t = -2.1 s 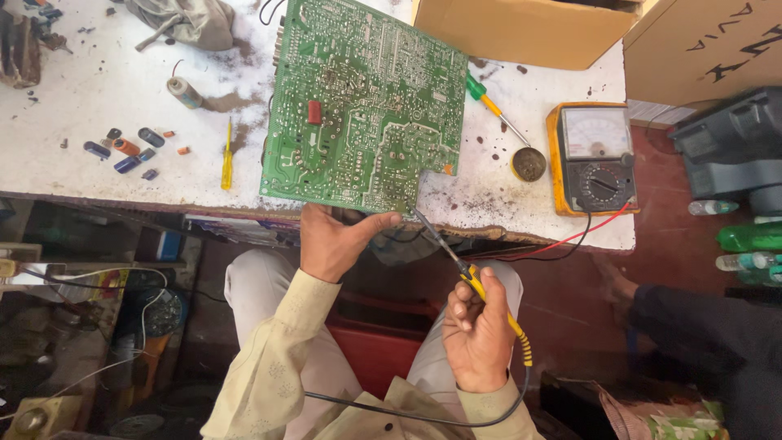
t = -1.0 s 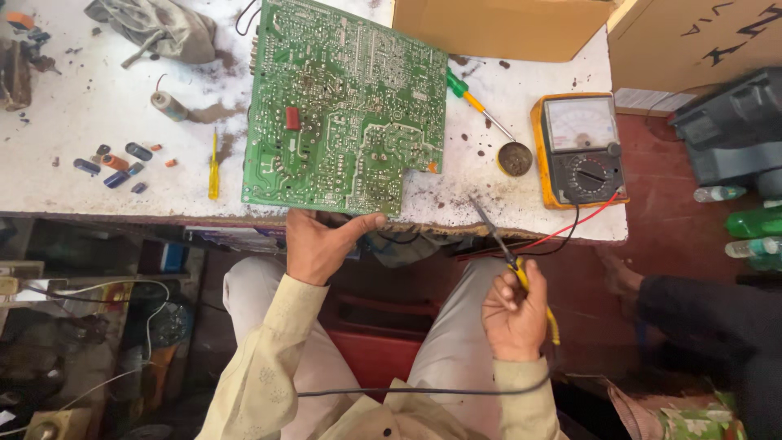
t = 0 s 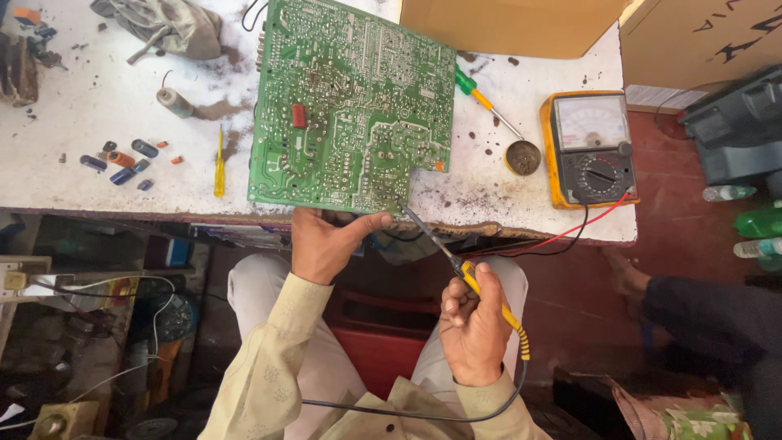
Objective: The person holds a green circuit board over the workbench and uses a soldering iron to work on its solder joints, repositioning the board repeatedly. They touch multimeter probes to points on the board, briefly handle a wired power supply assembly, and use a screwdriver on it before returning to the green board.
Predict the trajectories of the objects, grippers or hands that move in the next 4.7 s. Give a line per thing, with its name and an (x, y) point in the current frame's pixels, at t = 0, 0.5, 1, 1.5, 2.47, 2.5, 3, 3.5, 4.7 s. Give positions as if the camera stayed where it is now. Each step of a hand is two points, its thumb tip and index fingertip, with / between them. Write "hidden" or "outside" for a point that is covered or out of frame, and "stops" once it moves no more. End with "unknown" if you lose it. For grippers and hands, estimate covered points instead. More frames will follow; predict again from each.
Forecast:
yellow soldering iron: (469, 274) (464, 278) (477, 277) (500, 235) (469, 271) (469, 271) (451, 283) (445, 286) (454, 291)
left hand: (384, 216)/(363, 192) (383, 217)/(362, 195) (382, 215)/(362, 198) (379, 216)/(358, 194) (376, 216)/(357, 206) (376, 216)/(357, 206) (376, 215)/(355, 196) stops
right hand: (487, 267)/(473, 272) (483, 271)/(469, 279) (500, 274)/(487, 275) (475, 210)/(490, 229) (488, 264)/(471, 266) (487, 264)/(471, 266) (469, 271)/(455, 287) (467, 279)/(448, 274) (455, 288)/(450, 270)

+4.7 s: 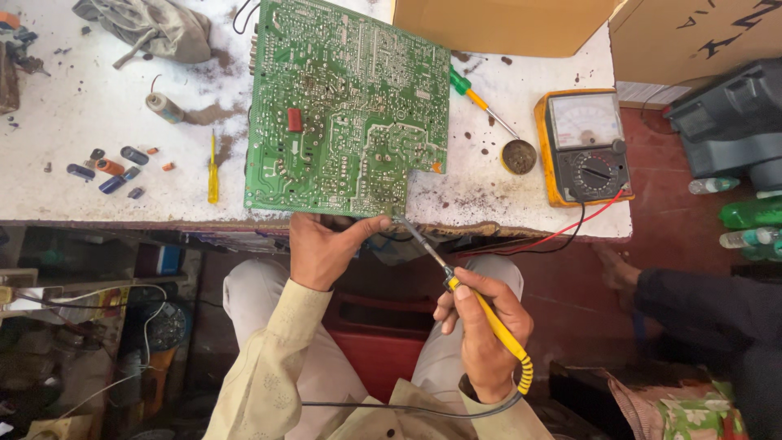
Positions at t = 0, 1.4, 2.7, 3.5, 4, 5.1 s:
green circuit board: (347, 108) (358, 106) (349, 108) (348, 114) (345, 127) (342, 112)
yellow soldering iron: (464, 293) (514, 255) (481, 193) (515, 231) (549, 268) (509, 222)
left hand: (383, 219)/(363, 201) (394, 216)/(372, 191) (354, 218)/(340, 167) (352, 223)/(342, 182) (349, 231)/(338, 187) (353, 222)/(334, 174)
right hand: (465, 291)/(459, 273) (529, 254)/(513, 250) (490, 179)/(471, 185) (533, 223)/(515, 222) (564, 268)/(551, 261) (523, 211)/(507, 210)

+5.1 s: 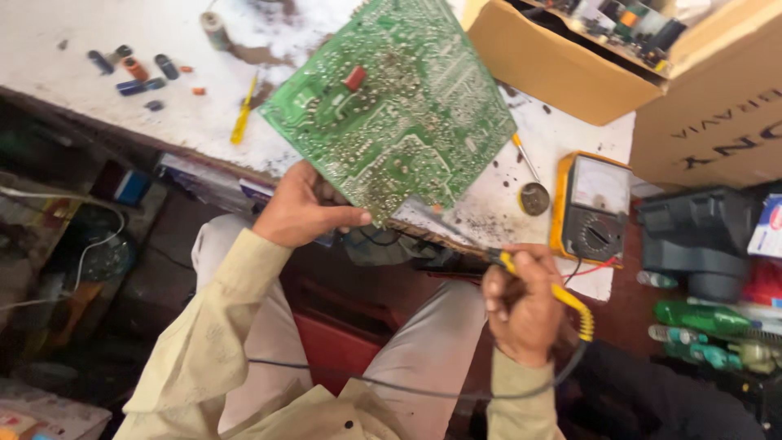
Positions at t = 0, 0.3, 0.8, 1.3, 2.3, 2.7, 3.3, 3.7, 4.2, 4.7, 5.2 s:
yellow soldering iron: (511, 262) (490, 242) (487, 237) (486, 229) (486, 247) (486, 227) (488, 209) (488, 206) (486, 201) (487, 207) (510, 304)
right hand: (527, 255)/(512, 250) (504, 235)/(488, 233) (499, 227)/(484, 225) (498, 220)/(484, 222) (501, 242)/(485, 242) (502, 216)/(487, 219) (500, 198)/(486, 203) (501, 194)/(486, 199) (494, 191)/(482, 195) (490, 197)/(480, 199) (528, 295)/(515, 291)

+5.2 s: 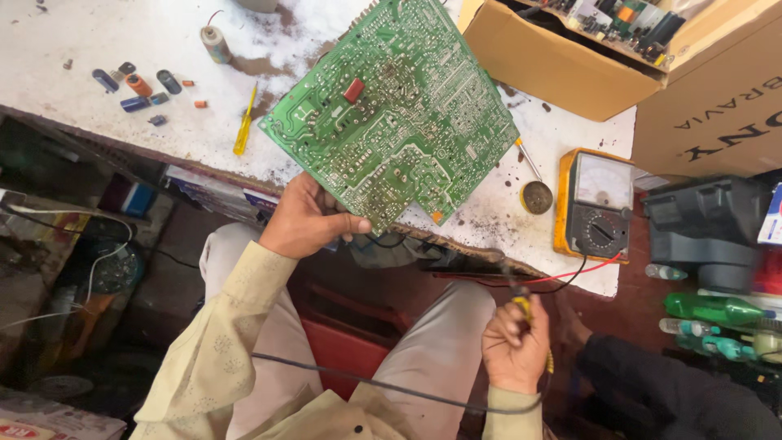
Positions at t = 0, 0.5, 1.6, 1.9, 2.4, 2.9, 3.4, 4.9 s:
yellow soldering iron: (523, 306) (500, 208) (491, 167) (493, 174) (517, 215) (487, 253) (483, 239) (473, 290)
right hand: (540, 296)/(527, 293) (510, 195)/(495, 202) (491, 153)/(483, 164) (488, 164)/(483, 173) (527, 206)/(513, 211) (500, 246)/(485, 248) (492, 227)/(480, 233) (487, 286)/(476, 283)

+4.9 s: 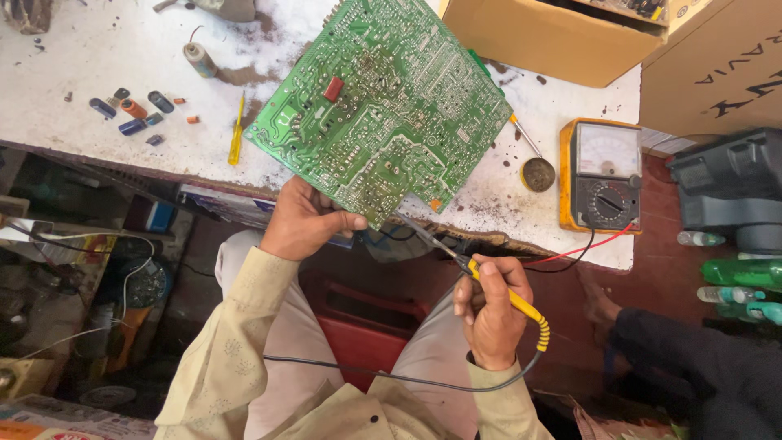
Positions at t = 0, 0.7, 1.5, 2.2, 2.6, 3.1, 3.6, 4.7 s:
green circuit board: (378, 111) (374, 107) (362, 107) (366, 103) (366, 104) (367, 104) (367, 106) (379, 118)
yellow soldering iron: (478, 270) (483, 247) (606, 238) (559, 245) (486, 239) (486, 229) (484, 233) (473, 277)
left hand: (362, 220)/(353, 172) (362, 218)/(353, 170) (351, 222)/(345, 196) (359, 214)/(351, 171) stops
right hand: (491, 265)/(480, 264) (492, 237)/(478, 238) (603, 219)/(596, 224) (566, 230)/(556, 234) (499, 229)/(485, 232) (500, 217)/(485, 220) (492, 219)/(481, 223) (488, 271)/(473, 267)

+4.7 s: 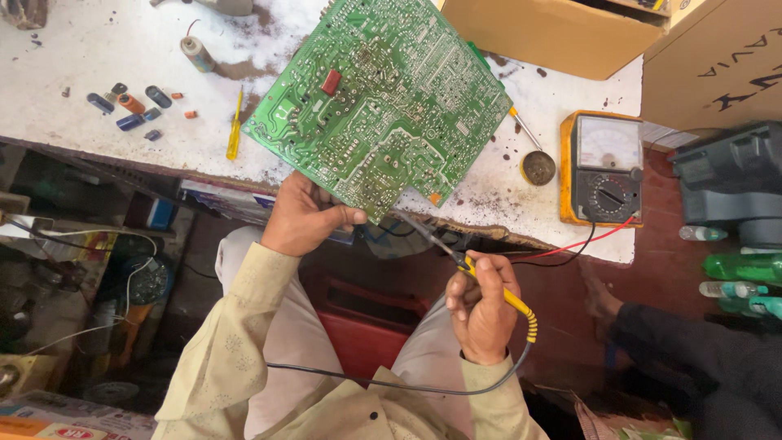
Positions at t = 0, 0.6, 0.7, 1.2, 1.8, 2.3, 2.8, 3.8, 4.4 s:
green circuit board: (378, 108) (375, 105) (374, 104) (372, 105) (345, 89) (345, 89) (344, 96) (354, 51) (350, 108)
yellow soldering iron: (473, 268) (469, 265) (468, 265) (499, 266) (137, 221) outside outside stops
left hand: (362, 214)/(353, 167) (361, 212)/(349, 164) (361, 211)/(349, 162) (376, 202)/(358, 161) (154, 265)/(149, 243) outside (271, 161)/(231, 108) outside (487, 48)/(434, 6)
right hand: (489, 262)/(473, 259) (483, 255)/(468, 254) (482, 256)/(466, 254) (524, 273)/(504, 254) (132, 290)/(123, 209) (356, 227)/(359, 209) (383, 219)/(431, 179) (430, 205)/(409, 180) (435, 213)/(421, 189)

